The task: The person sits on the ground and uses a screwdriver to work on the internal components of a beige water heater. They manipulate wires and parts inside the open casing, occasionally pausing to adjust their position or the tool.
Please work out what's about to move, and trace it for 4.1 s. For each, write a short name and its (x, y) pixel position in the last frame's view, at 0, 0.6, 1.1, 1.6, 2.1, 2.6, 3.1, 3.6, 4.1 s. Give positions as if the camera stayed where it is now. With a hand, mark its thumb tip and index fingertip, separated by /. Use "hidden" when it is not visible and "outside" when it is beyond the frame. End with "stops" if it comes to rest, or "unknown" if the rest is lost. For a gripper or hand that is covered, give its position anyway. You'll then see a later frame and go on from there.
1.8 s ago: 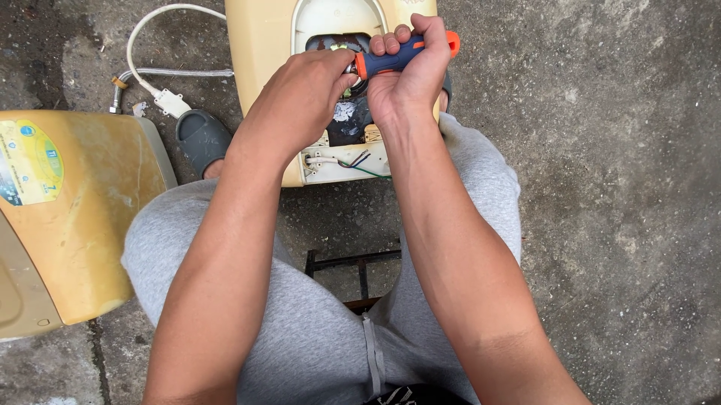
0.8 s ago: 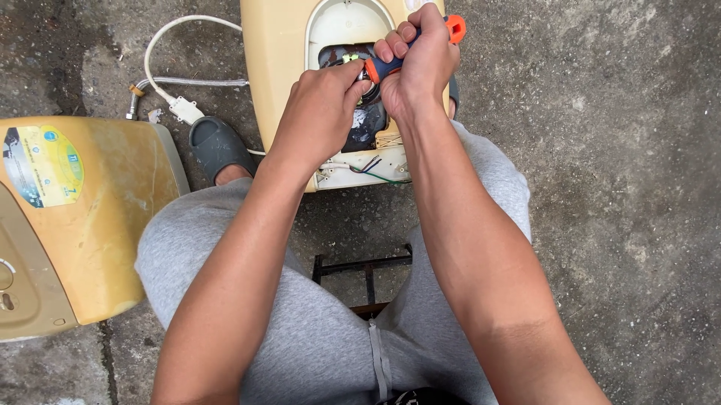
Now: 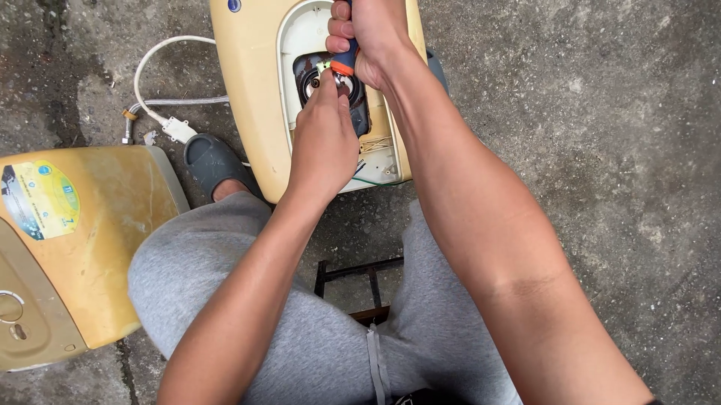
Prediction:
blue and orange screwdriver: (345, 61) (336, 60) (356, 48) (363, 67) (363, 67) (362, 68) (364, 68) (365, 65) (373, 77)
left hand: (342, 104)/(334, 75) (350, 101)/(327, 79) (326, 80)/(328, 74) (327, 83)/(329, 79) (329, 86)/(332, 80) (328, 85)/(332, 76) (330, 84)/(335, 74) (332, 81)/(332, 80) (344, 91)/(343, 87)
right hand: outside outside outside (404, 24)/(404, 28) (404, 26)/(406, 29) (402, 24)/(406, 27) (404, 27)/(401, 30) (407, 20)/(401, 24) (416, 36)/(412, 44)

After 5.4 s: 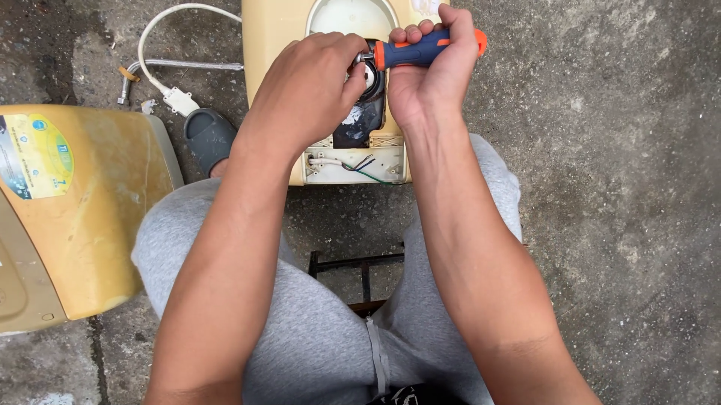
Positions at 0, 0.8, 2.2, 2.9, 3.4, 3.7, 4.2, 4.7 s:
blue and orange screwdriver: (399, 54) (402, 60) (400, 63) (398, 62) (398, 61) (403, 62) (402, 59) (382, 38)
left hand: (356, 67)/(355, 58) (347, 78)/(362, 58) (358, 78)/(359, 74) (342, 81)/(360, 64) (359, 73)/(357, 69) (367, 76)/(362, 77) (368, 76)/(376, 61) (365, 64)/(363, 49)
right hand: (449, 10)/(439, 22) (448, 25)/(438, 34) (440, 27)/(436, 32) (438, 29)/(435, 36) (439, 28)/(435, 33) (442, 25)/(441, 31) (439, 17)/(437, 19) outside

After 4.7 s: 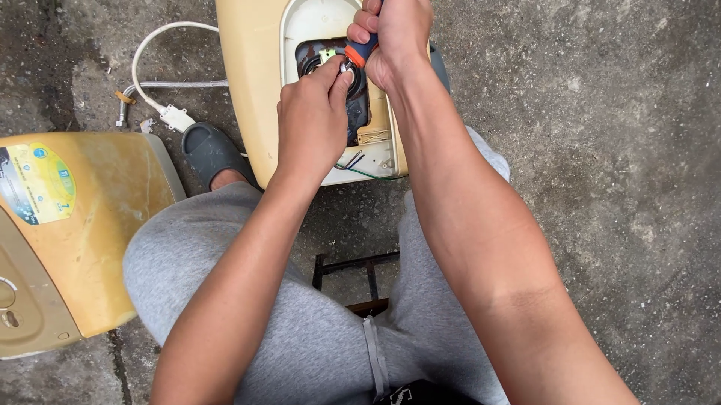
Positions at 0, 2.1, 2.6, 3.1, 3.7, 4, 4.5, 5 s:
blue and orange screwdriver: (359, 51) (420, 109) (408, 90) (370, 80) (373, 58) (382, 58) (382, 65) (391, 85)
beige water heater with open casing: (321, 74) (344, 97) stops
right hand: outside (484, 86)/(450, 95) (462, 110)/(437, 68) (428, 48)/(408, 37) (416, 31)/(406, 31) (431, 16)/(419, 26) (429, 18)/(418, 35) (447, 55)/(430, 74)

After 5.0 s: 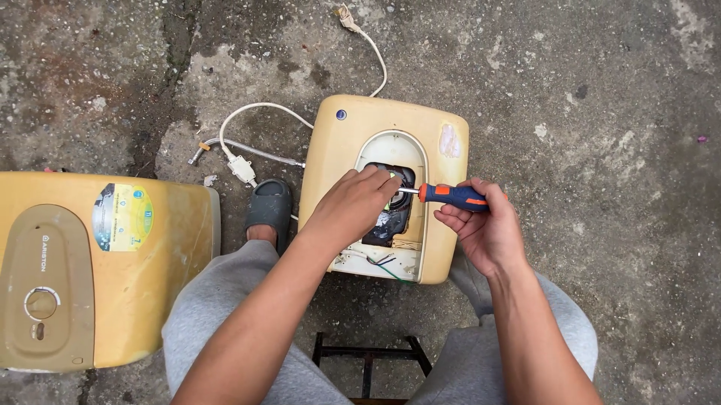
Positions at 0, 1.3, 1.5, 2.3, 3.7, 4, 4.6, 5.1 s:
blue and orange screwdriver: (434, 194) (429, 198) (429, 198) (427, 197) (431, 190) (432, 190) (435, 184) (437, 177)
left hand: (379, 193)/(396, 184) (380, 185)/(397, 180) (381, 186)/(397, 181) (378, 185)/(395, 180) (377, 185)/(400, 178) (383, 184)/(404, 177) (397, 180)/(402, 173) (401, 186)/(396, 189)
right hand: (479, 181)/(463, 190) (466, 195)/(453, 203) (467, 195)/(453, 205) (466, 192)/(452, 203) (483, 169)/(467, 182) (503, 169)/(471, 176) (475, 162)/(475, 175) (473, 147)/(475, 157)

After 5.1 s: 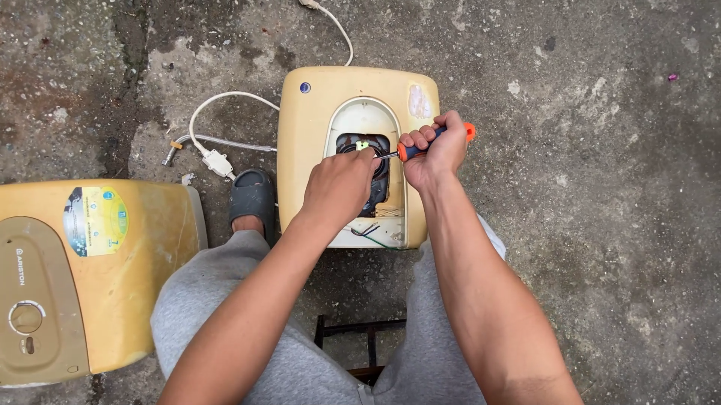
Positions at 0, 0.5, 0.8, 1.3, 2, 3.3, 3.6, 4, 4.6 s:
blue and orange screwdriver: (409, 150) (402, 138) (394, 134) (389, 129) (340, 78) (382, 44) (401, 49) (430, 64) (430, 167)
left hand: (372, 161)/(368, 166) (375, 161)/(365, 172) (376, 162)/(363, 174) (379, 163)/(369, 175) (317, 114)/(330, 126) (372, 101)/(385, 109) (383, 103)/(393, 111) (405, 112)/(414, 120) (390, 188)/(388, 187)
right hand: (442, 115)/(445, 125) (423, 93)/(426, 101) (405, 84)/(408, 91) (388, 78)/(392, 86) (400, 140)/(398, 146) (400, 195)/(416, 167) (404, 197)/(417, 166) (411, 201)/(416, 170) (458, 173)/(463, 163)

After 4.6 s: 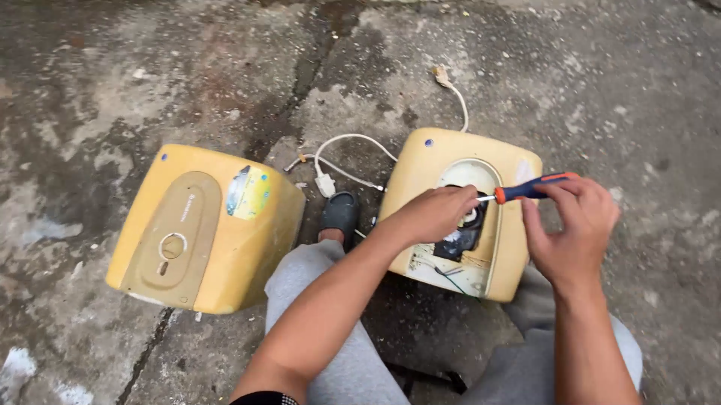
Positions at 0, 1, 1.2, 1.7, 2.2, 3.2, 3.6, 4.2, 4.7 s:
blue and orange screwdriver: (509, 194) (470, 197) (467, 197) (466, 196) (464, 198) (467, 183) (465, 181) (468, 178) (462, 167)
left hand: (469, 206)/(466, 206) (448, 188)/(444, 190) (445, 189)/(441, 190) (443, 189)/(440, 190) (441, 190)/(438, 193) (434, 183)/(425, 185) (435, 183)/(427, 183) (433, 191)/(437, 186) (445, 199)/(440, 184)
right hand: (535, 203)/(541, 194) (461, 199)/(455, 197) (459, 198)/(453, 197) (457, 197)/(452, 196) (456, 198)/(450, 198) (516, 156)/(492, 173) (481, 165)/(469, 171) (480, 159)/(478, 165) (465, 142)/(464, 148)

